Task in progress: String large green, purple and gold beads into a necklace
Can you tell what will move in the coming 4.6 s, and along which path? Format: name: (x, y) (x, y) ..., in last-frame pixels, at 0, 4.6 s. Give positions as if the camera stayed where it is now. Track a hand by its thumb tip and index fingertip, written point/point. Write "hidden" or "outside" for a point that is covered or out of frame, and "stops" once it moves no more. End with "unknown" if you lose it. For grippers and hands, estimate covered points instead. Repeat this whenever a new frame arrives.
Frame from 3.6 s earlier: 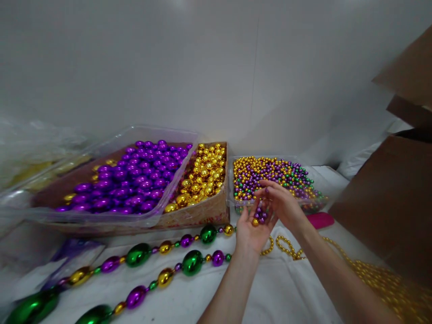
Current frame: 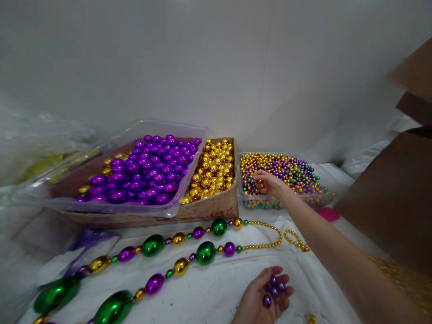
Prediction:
handful of small gold beads: (260, 184) (292, 277)
right hand: (252, 180)/(251, 179) (296, 179)/(296, 179)

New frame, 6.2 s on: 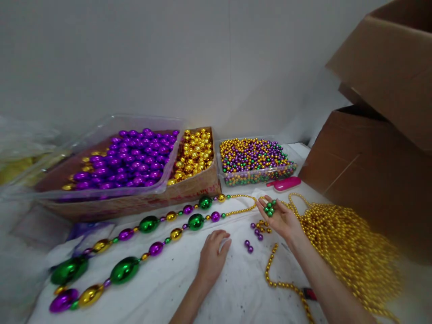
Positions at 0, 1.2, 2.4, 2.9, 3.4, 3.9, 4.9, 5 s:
handful of small green beads: (269, 208) hidden (270, 230) (259, 234) stops
handful of large gold beads: hidden hidden hidden hidden hidden (189, 172) (234, 237) (234, 237)
right hand: (274, 200)/(268, 196) (254, 159)/(257, 158) (271, 220)/(271, 218) (207, 165)/(207, 166) (187, 175)/(189, 172) (179, 173)/(182, 172) (229, 207)/(222, 199) (211, 182)/(208, 180)

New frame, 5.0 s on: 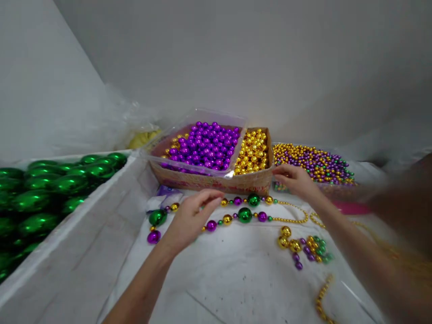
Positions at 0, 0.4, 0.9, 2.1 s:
handful of large purple beads: hidden hidden (216, 164) (228, 201)
left hand: (222, 202)/(226, 199) (214, 157)/(215, 155) (223, 173)/(221, 168) (233, 190)/(238, 186)
right hand: (273, 179)/(267, 176) (240, 175)/(241, 174) unknown

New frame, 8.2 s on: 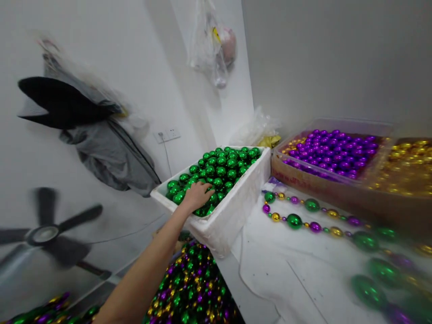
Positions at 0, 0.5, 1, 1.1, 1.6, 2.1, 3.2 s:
large green bead: (205, 192) (207, 184) (396, 312) outside (392, 300) outside outside
thin beading needle: (304, 288) (304, 288) (313, 298) (314, 300) (324, 311) hidden outside
left hand: (213, 190)/(213, 188) (213, 184)/(213, 179) (402, 312)/(407, 305) outside (396, 292)/(395, 283) outside outside

